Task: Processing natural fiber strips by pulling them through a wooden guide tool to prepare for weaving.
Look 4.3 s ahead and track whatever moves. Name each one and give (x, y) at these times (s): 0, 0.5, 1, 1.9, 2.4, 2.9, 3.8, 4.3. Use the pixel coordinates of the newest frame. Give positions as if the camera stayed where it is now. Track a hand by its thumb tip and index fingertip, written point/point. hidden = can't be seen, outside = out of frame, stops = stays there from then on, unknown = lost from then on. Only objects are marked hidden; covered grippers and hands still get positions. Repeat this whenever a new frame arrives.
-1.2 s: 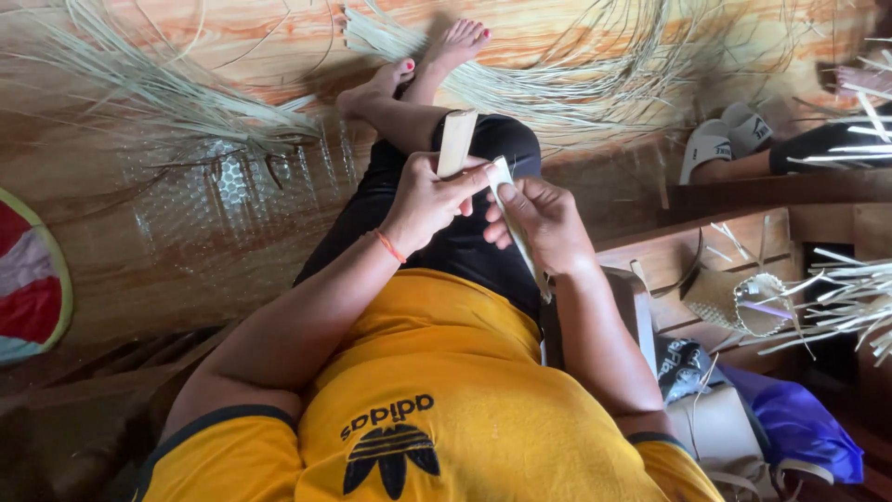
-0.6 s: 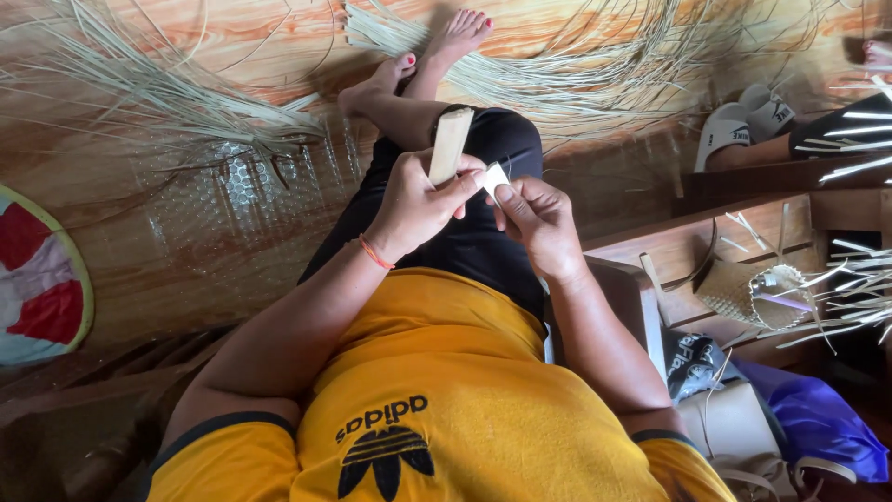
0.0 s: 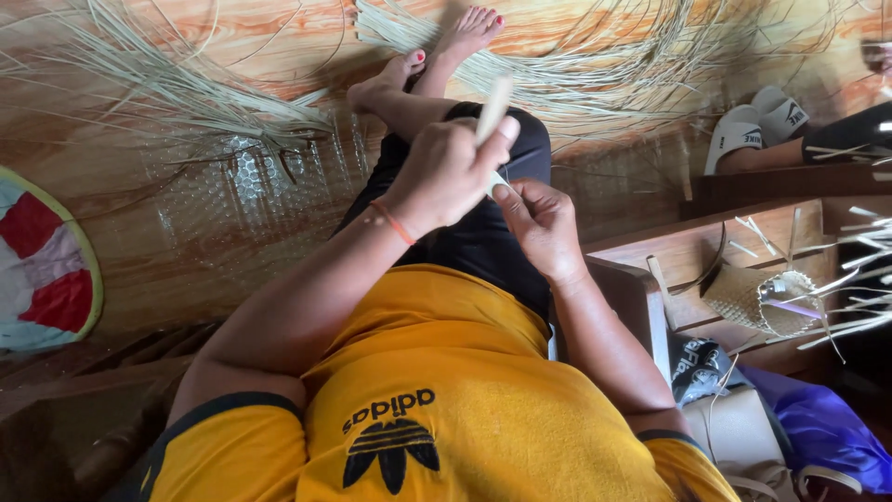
flat wooden stick tool: (489, 120) (495, 137) (336, 103) (514, 137) (367, 119) (518, 139) (506, 129) (515, 126)
long pale fiber strip: (498, 183) (469, 204) (443, 224) (476, 194) (494, 177) hidden hidden hidden
left hand: (511, 126)/(491, 168) (510, 147)/(485, 171) (357, 84)/(365, 111) (514, 159)/(496, 171) (387, 95)/(392, 147) (521, 150)/(488, 176) (506, 138)/(483, 156) (482, 127)/(478, 130)
right hand: (498, 183)/(500, 214) (487, 205)/(485, 220) (462, 235)/(454, 247) (496, 203)/(490, 211) (506, 189)/(499, 214) (481, 208)/(482, 233) (494, 186)/(487, 200) (489, 203)/(477, 217)

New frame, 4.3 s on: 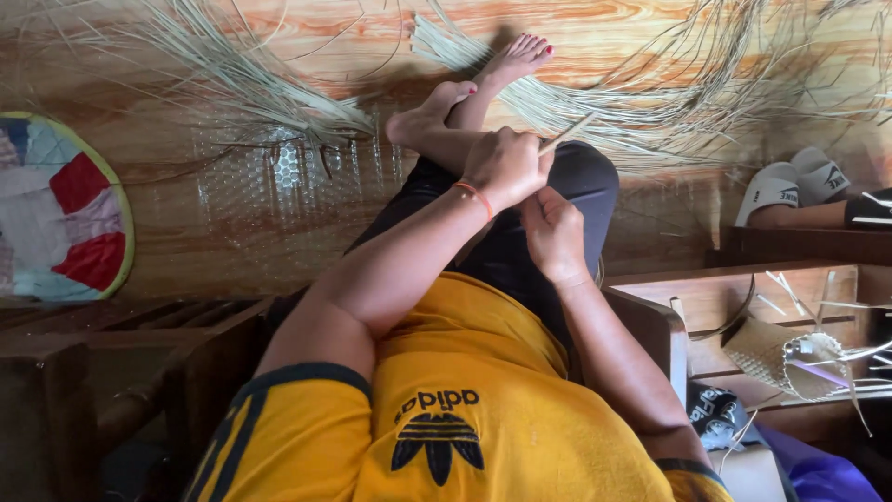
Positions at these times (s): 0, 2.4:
left hand: (522, 138)/(517, 141) (188, 16)/(172, 0)
right hand: (522, 211)/(509, 222) (679, 176)/(675, 181)

